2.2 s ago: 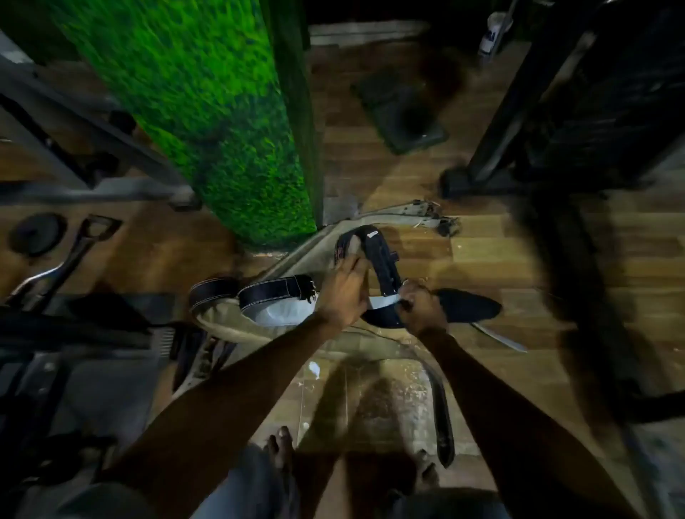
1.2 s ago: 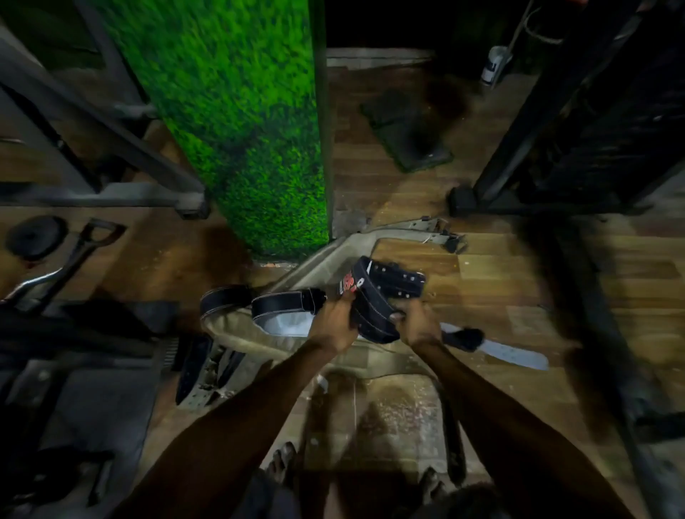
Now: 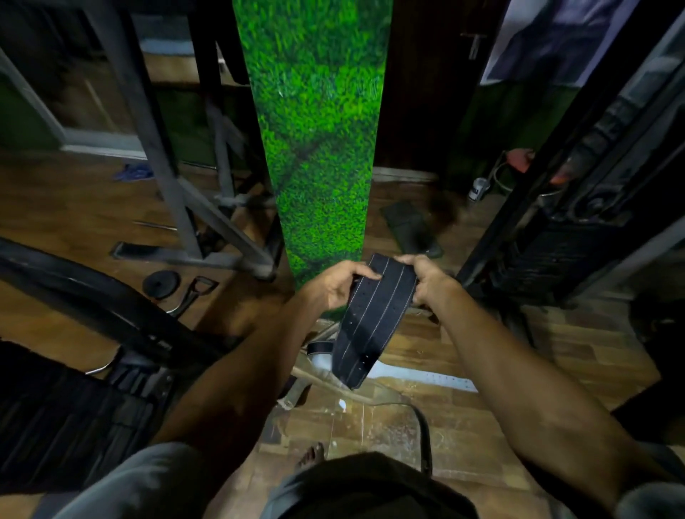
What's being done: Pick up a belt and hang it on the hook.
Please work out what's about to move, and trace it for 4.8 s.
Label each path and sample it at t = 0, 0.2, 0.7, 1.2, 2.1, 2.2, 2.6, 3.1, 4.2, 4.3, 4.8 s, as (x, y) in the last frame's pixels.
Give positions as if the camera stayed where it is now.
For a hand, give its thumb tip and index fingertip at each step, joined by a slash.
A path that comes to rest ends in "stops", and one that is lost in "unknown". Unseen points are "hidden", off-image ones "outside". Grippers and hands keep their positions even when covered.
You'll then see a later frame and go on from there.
black USI weightlifting belt: (375, 312) (379, 294) (389, 275) (385, 291) (395, 258) (396, 259) (382, 239) (349, 224) (408, 102) (423, 57) outside
left hand: (383, 277)/(384, 276) (354, 227)/(363, 260) (382, 230)/(382, 249) (395, 250)/(396, 248) (400, 192)/(385, 185) (395, 158)/(412, 169) (386, 130)/(398, 140) (352, 116)/(360, 139) outside outside outside
right hand: (393, 262)/(387, 270) (373, 265)/(368, 264) (386, 233)/(380, 235) (393, 218)/(383, 233) (448, 144)/(410, 161) (429, 144)/(409, 160) (409, 133)/(419, 129) (378, 127)/(388, 122) outside outside outside

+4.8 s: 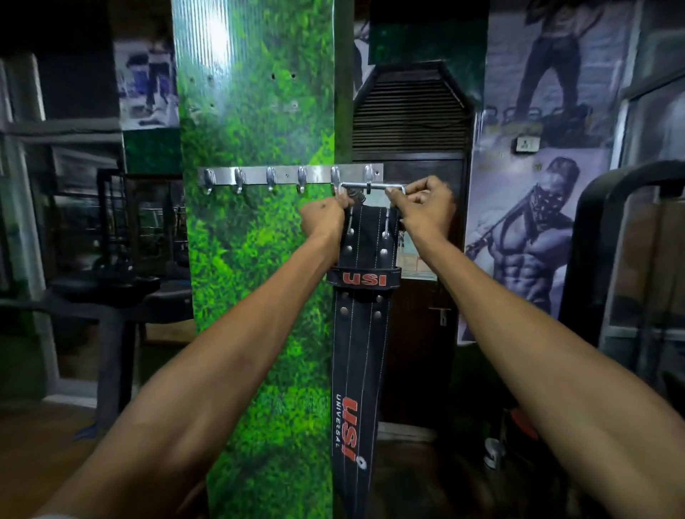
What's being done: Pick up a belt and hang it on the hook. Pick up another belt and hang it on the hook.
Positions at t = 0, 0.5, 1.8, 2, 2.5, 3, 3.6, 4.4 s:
black USI weightlifting belt: (361, 348) (340, 495) stops
left hand: (346, 194)/(351, 202) (340, 230)/(338, 242) outside outside outside outside outside outside
right hand: (387, 187)/(406, 194) (402, 226)/(415, 230) outside outside outside outside outside outside

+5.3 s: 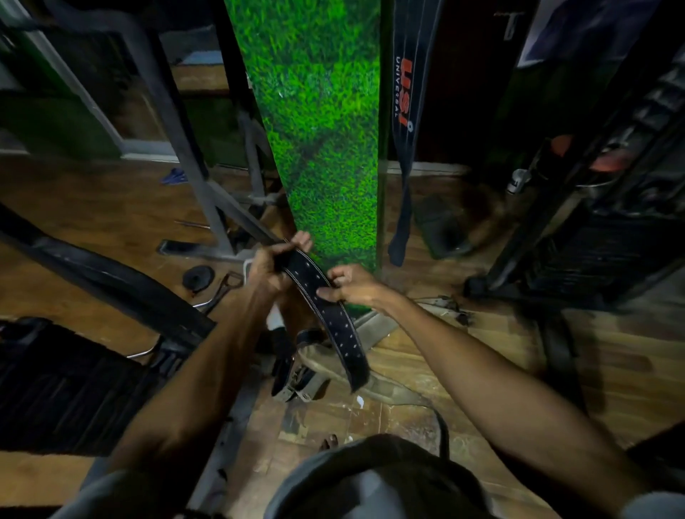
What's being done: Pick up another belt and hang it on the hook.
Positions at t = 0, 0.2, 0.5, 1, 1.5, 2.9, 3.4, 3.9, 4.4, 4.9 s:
black Tenstar belt with white lining: (310, 280) (292, 272) (295, 270) (273, 271) (299, 272) (279, 203) (293, 144) (294, 108) (309, 51) outside
left hand: (296, 248)/(304, 238) (287, 237)/(287, 226) (324, 288)/(329, 268) (265, 225)/(282, 227) (300, 283)/(304, 267) (207, 1)/outside outside outside outside outside
right hand: (318, 298)/(329, 285) (335, 335)/(344, 325) (330, 223)/(322, 261) (302, 268)/(304, 253) (267, 181)/(270, 195) (253, 58)/outside outside outside outside outside

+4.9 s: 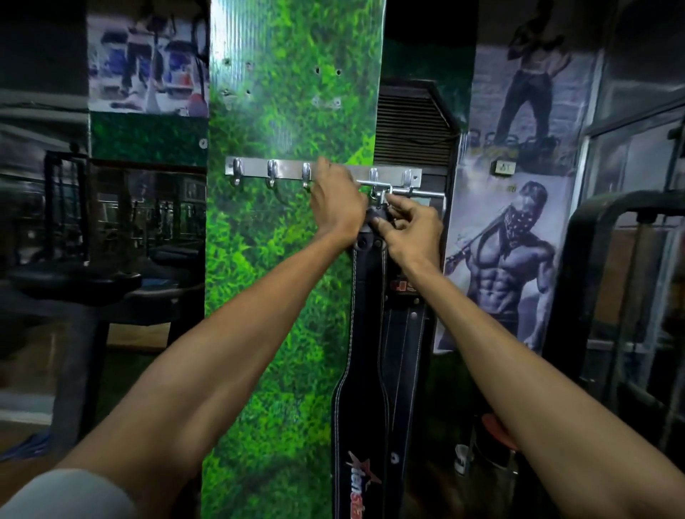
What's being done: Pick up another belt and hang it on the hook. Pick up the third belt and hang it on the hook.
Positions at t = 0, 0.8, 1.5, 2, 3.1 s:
black Tenstar belt with white lining: (362, 380) (346, 421) stops
left hand: (355, 187)/(351, 184) (332, 302)/(333, 298) outside outside outside
right hand: (372, 220)/(387, 196) (377, 313)/(378, 301) outside outside outside

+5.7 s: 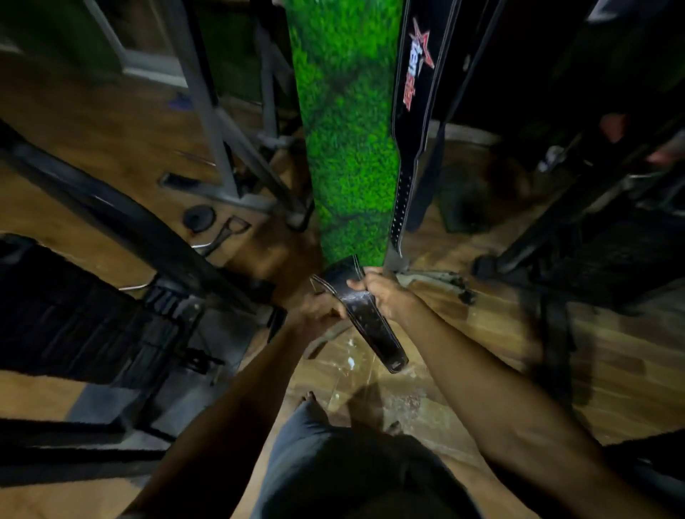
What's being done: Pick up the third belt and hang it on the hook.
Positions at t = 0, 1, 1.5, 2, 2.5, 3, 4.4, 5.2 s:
black Iron Blast belt with tan lining: (353, 300) (347, 250) (352, 236) (337, 221) (330, 240) (326, 237) (322, 244) (322, 243)
left hand: (344, 312)/(341, 305) (299, 193)/(326, 214) (321, 177)/(340, 187) (319, 199)/(324, 179) (315, 185)/(318, 172) (291, 114)/(298, 130) (302, 118)/(285, 95) (305, 123)/(268, 95)
right hand: (347, 282)/(360, 271) (327, 231)/(350, 211) (325, 165)/(351, 166) (307, 137)/(331, 141) (329, 144)/(324, 148) (311, 161)/(317, 150) (329, 136)/(304, 92) (323, 72)/(335, 105)

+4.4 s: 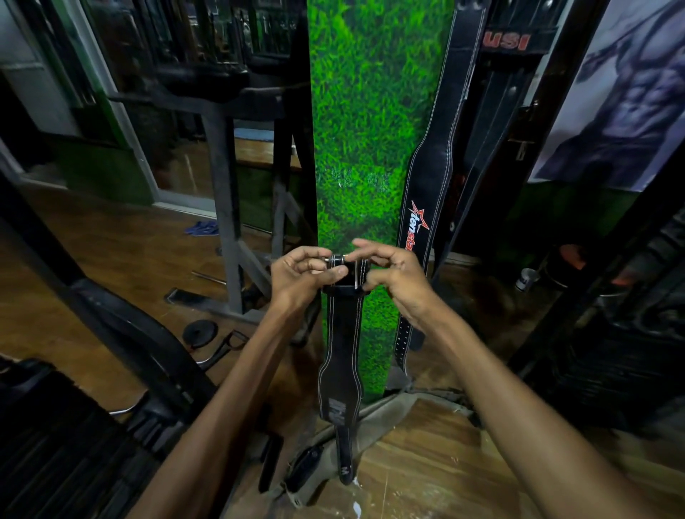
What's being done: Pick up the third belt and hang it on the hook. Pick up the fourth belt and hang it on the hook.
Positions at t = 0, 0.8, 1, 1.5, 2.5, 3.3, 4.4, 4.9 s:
black Iron Blast belt with tan lining: (341, 369) (342, 368) (341, 363) (351, 274) (406, 144) (392, 188) stops
left hand: (340, 273)/(328, 257) (341, 275)/(318, 259) (346, 262)/(330, 237) (354, 88)/(352, 110) outside (403, 49)/(396, 39) (320, 414)/(319, 410) (312, 485)/(314, 482)
right hand: (365, 289)/(348, 260) (358, 244)/(364, 262) (362, 226)/(367, 231) (381, 90)/(386, 94) outside (444, 66)/(441, 50) (335, 415)/(337, 404) (333, 481)/(330, 458)

